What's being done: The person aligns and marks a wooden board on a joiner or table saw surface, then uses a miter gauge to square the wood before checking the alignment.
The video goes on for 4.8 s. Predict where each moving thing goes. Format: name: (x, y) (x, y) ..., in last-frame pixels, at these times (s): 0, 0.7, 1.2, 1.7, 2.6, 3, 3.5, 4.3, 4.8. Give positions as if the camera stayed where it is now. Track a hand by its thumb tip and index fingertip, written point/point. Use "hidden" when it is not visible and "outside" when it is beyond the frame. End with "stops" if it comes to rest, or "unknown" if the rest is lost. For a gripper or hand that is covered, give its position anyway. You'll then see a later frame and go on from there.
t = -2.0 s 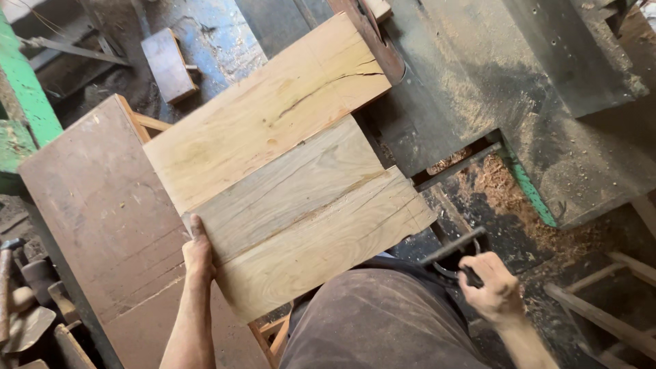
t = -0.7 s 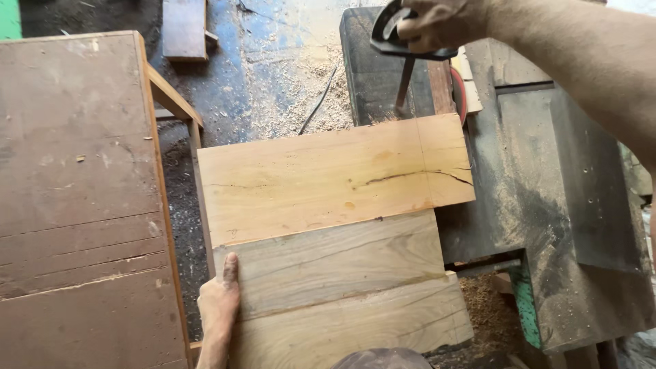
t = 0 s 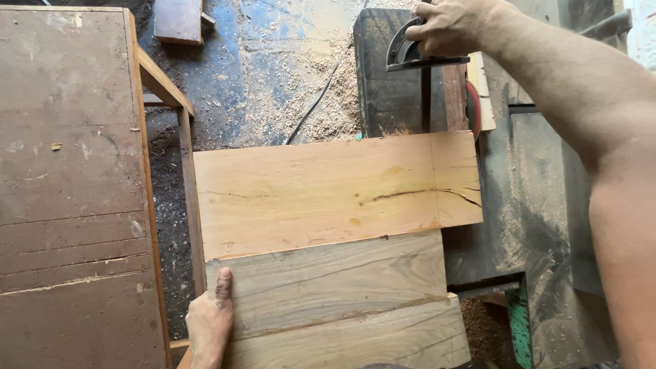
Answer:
wooden panel of three joined planks: (333, 264) (329, 266) (329, 264) (320, 282) (354, 275) (356, 278) (358, 275) stops
black miter gauge: (422, 49) (417, 62) (422, 85) stops
left hand: (225, 270)/(227, 294) (220, 273)/(224, 295) (216, 269)/(221, 287) (209, 275)/(205, 297) (244, 271)/(244, 293) (247, 278)/(244, 297) (247, 278)/(247, 300) (243, 276)/(245, 285) (253, 283)/(245, 278)
right hand: (447, 49)/(435, 57) (427, 57)/(418, 51) (418, 236)/(415, 220) (413, 366)/(448, 335) (459, 358)/(461, 345) outside/(432, 358) (419, 368)/(404, 343) (420, 363)/(409, 340) (420, 362)/(409, 341)

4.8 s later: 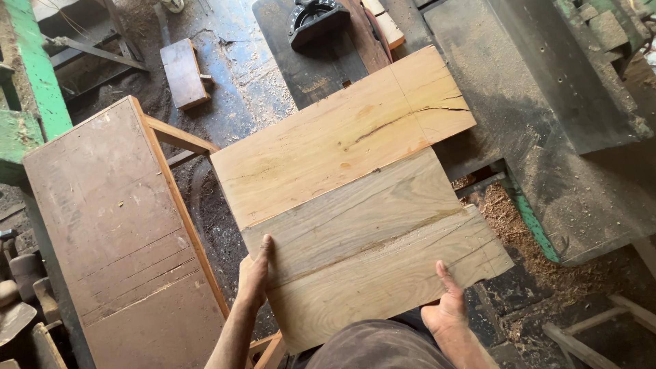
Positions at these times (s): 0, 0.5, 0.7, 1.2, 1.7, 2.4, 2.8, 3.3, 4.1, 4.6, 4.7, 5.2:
wooden panel of three joined planks: (355, 205) (354, 203) (352, 201) (359, 212) (352, 206) (349, 205) (345, 202) (344, 205) (345, 203) (345, 203) (345, 199) (341, 204)
black miter gauge: (317, 19) (317, 19) (317, 19) (313, 17) (331, 64) (335, 71) (331, 72) (328, 78) stops
left hand: (266, 240)/(268, 248) (261, 232)/(235, 245) (251, 147)/(236, 144) outside (316, 43)/(325, 33) (325, 85)/(329, 46) (334, 115)/(326, 79) (322, 112)/(314, 95) (325, 113)/(311, 96) (322, 113)/(311, 95) stops
right hand: (441, 265)/(432, 257) (444, 261)/(436, 252) (445, 257)/(436, 248) (447, 272)/(441, 266) (444, 264)/(437, 258) (436, 261)/(433, 258) (436, 264)/(427, 260) (436, 269)/(427, 264) (433, 271)/(424, 265) (421, 278)/(417, 278) stops

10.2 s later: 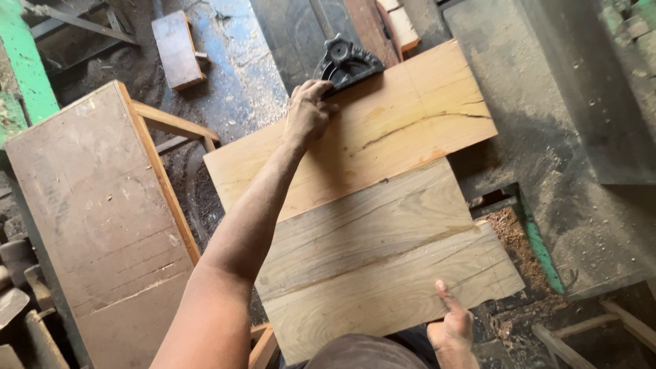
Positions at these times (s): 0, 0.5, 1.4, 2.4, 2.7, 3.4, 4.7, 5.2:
wooden panel of three joined planks: (364, 205) (364, 203) (365, 197) (362, 196) (361, 194) (359, 187) (357, 175) (358, 173)
black miter gauge: (348, 65) (347, 63) (347, 57) (344, 54) (344, 51) (344, 43) (343, 23) (344, 14)
left hand: (336, 106)/(331, 82) (335, 103)/(330, 82) (334, 101)/(327, 80) (334, 96)/(327, 75) (333, 92)/(326, 71) (333, 85)/(327, 62) (335, 68)/(326, 41) (334, 60)/(325, 36)
right hand: (440, 284)/(437, 276) (441, 285)/(438, 275) (441, 285)/(437, 276) (439, 275)/(436, 268) (438, 272)/(435, 266) (435, 264)/(434, 258) (440, 250)/(431, 252) (420, 260)/(420, 278)

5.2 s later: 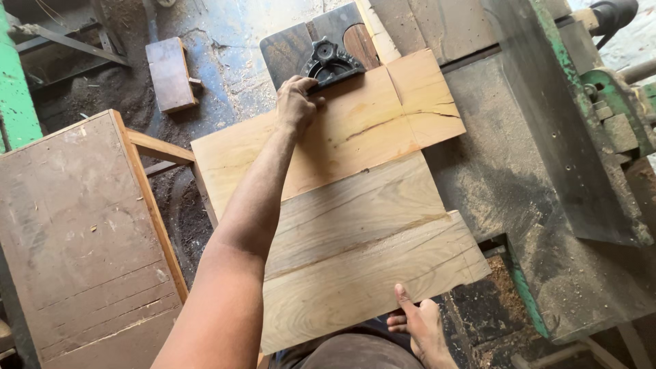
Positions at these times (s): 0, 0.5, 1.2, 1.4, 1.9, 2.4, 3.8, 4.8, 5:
wooden panel of three joined planks: (341, 197) (340, 191) (337, 188) (336, 187) (335, 184) (334, 180) (325, 167) stops
black miter gauge: (332, 65) (331, 60) (329, 54) (329, 54) (328, 52) (328, 47) (321, 31) stops
left hand: (323, 100)/(316, 81) (322, 97)/(315, 77) (322, 93)/(314, 73) (321, 92)/(313, 72) (321, 87)/(312, 69) (320, 85)/(312, 65) (315, 72)/(307, 51) (319, 59)/(282, 3) (322, 55)/(307, 16)
right hand: (399, 283)/(399, 304) (398, 281)/(400, 299) (396, 275)/(400, 297) (396, 274)/(399, 296) (397, 275)/(406, 302) (399, 268)/(400, 287) (393, 253)/(397, 272) (348, 230)/(361, 198) (347, 230)/(359, 197)

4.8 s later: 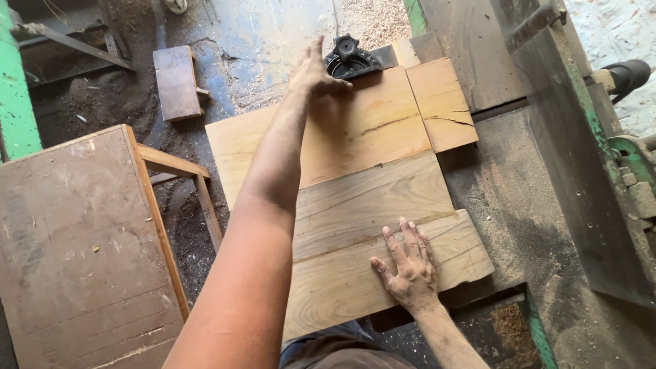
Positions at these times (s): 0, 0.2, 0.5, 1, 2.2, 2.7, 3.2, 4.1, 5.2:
wooden panel of three joined planks: (351, 197) (348, 195) (347, 189) (348, 183) (347, 190) (347, 200) (346, 197) (350, 201) (343, 206)
black miter gauge: (352, 59) (349, 59) (348, 55) (336, 13) (290, 70) (353, 203) (360, 210) (358, 217) (347, 222)
left hand: (350, 88)/(318, 32) (353, 84)/(340, 47) (347, 76)/(339, 40) (331, 29)/outside (297, 92)/(274, 55) (361, 227)/(335, 195) (365, 234)/(334, 205) (315, 221)/(366, 162) (318, 230)/(368, 168)
right hand: (372, 262)/(386, 229) (371, 261)/(385, 228) (370, 255)/(384, 224) (367, 245)/(382, 215) (379, 249)/(383, 221) (412, 253)/(392, 230) (408, 250)/(394, 229) (410, 253)/(396, 233) (357, 219)/(347, 224)

